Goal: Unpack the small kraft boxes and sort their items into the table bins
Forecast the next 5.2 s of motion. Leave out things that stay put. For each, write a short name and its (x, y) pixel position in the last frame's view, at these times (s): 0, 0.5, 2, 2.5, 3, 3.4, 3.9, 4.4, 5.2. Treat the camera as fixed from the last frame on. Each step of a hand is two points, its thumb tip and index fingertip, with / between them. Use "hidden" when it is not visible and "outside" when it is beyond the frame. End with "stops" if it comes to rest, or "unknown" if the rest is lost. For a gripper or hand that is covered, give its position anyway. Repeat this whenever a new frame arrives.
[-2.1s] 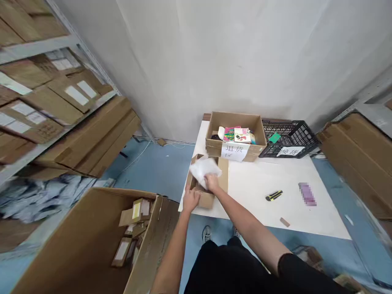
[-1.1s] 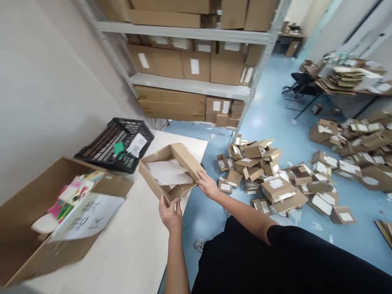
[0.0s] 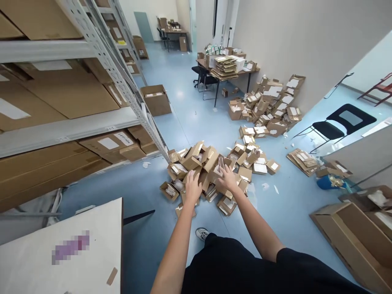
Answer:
white packing wrap: (189, 184) (210, 183) hidden hidden hidden hidden hidden hidden hidden
left hand: (199, 182)/(199, 173) (152, 218)/(147, 207) unknown
right hand: (218, 178)/(218, 167) (159, 198)/(151, 188) unknown

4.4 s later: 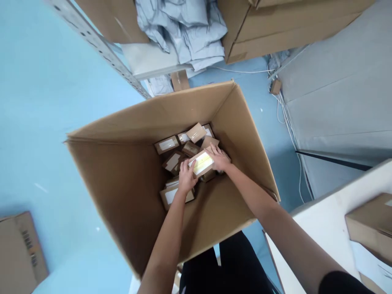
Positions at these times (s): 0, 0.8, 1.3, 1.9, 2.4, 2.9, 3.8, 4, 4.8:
small kraft box with clear tape and label: (196, 132) (196, 132) (196, 132) (196, 132) (196, 132) (196, 132) (196, 132) (196, 132) (199, 141)
kraft box with yellow tape over white label: (202, 163) (179, 211) (178, 208) (178, 208) (178, 208) hidden hidden hidden hidden
flat kraft box with white label: (191, 168) (191, 168) (191, 168) (190, 166) (183, 168) (176, 226) (179, 221) stops
left hand: (196, 180)/(195, 162) (165, 215)/(169, 200) (187, 179)/(186, 163) (196, 171)/(198, 162) (184, 186)/(170, 167) unknown
right hand: (213, 170)/(204, 151) (190, 206)/(185, 195) (197, 170)/(198, 157) (202, 180)/(202, 166) (201, 168)/(206, 160) (187, 212)/(185, 198) (201, 170)/(204, 154) (202, 157)/(204, 144) (201, 150)/(198, 136)

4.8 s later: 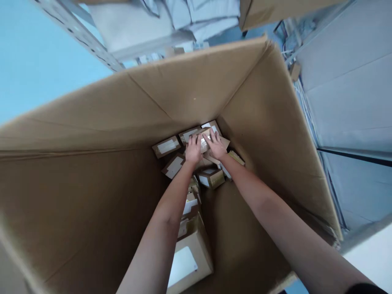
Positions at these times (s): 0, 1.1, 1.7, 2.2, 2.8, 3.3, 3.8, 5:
small kraft box with clear tape and label: (205, 140) outside outside outside outside outside outside outside
right hand: (207, 152)/(203, 134) outside outside outside outside outside outside outside

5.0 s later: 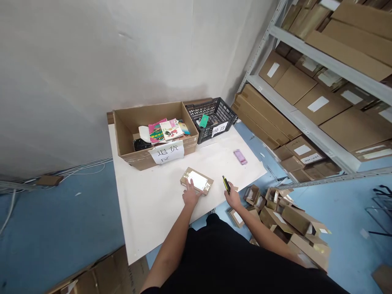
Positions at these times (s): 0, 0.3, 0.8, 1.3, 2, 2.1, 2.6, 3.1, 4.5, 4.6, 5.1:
yellow and black utility knife: (227, 185) (212, 175) (214, 176) (217, 181) (199, 167) (200, 164) (205, 171) (209, 178) (208, 168) (207, 173) (195, 184)
small kraft box with clear tape and label: (197, 181) (199, 186) (197, 185) (198, 184) (198, 187) (200, 185) (190, 188) (191, 188) (203, 180) (200, 180) (183, 189)
left hand: (203, 191)/(192, 180) (206, 195)/(197, 190) (203, 191)/(201, 183) (202, 191)/(200, 182) (192, 199)/(190, 199) (192, 196)/(190, 191) (194, 195)/(189, 184) (196, 194)/(190, 186) (198, 198)/(201, 183) (194, 202)/(198, 186) (174, 214)/(176, 196)
right hand: (225, 192)/(228, 182) (206, 180)/(212, 170) (219, 179)/(215, 173) (222, 183)/(217, 178) (198, 173)/(202, 163) (198, 170)/(203, 160) (202, 178)/(207, 168) (213, 181)/(210, 177) (206, 168)/(207, 171) (207, 170)/(206, 173) (195, 182)/(195, 184)

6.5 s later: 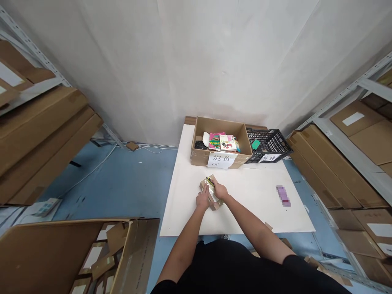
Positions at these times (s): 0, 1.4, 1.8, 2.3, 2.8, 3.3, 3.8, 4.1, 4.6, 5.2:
yellow and black utility knife: (210, 184) (256, 189) (254, 196) (255, 197) (258, 200) (254, 201) (255, 199) (236, 188) (234, 197) (238, 198)
small kraft box with clear tape and label: (212, 193) (238, 197) (237, 196) (237, 196) (239, 196) (239, 197) (238, 192) (222, 192) (219, 192) (217, 194)
left hand: (214, 204)/(209, 185) (237, 204)/(234, 195) (237, 205)/(233, 196) (236, 204)/(232, 195) (237, 204)/(231, 191) (237, 204)/(231, 192) (237, 199)/(229, 190) (221, 208)/(220, 200) (218, 202)/(222, 189) (221, 202)/(217, 192)
right hand: (211, 190)/(211, 181) (257, 191)/(255, 187) (258, 200)/(254, 194) (259, 201)/(254, 195) (260, 204)/(259, 196) (257, 208)/(252, 196) (252, 202)/(256, 195) (230, 191)/(237, 185) (231, 200)/(235, 192) (239, 200)/(238, 197)

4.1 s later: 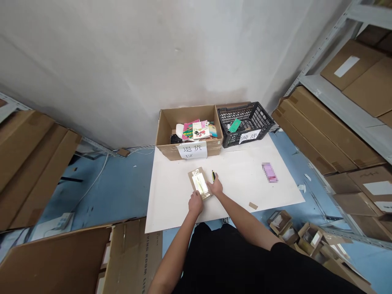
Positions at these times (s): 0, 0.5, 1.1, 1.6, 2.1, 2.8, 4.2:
yellow and black utility knife: (214, 176) (212, 186) (214, 187) (215, 191) (229, 186) (245, 180) (245, 180)
small kraft box with clear tape and label: (200, 184) (197, 184) (196, 186) (196, 186) (195, 183) (209, 183) (210, 186)
left hand: (199, 200)/(199, 192) (197, 194)/(200, 180) (200, 194)/(196, 184) (199, 194)/(196, 184) (191, 194)/(193, 180) (210, 191)/(208, 183) unknown
right hand: (207, 182)/(215, 173) (208, 190)/(213, 182) (216, 189)/(215, 185) (214, 193)/(216, 190) unknown

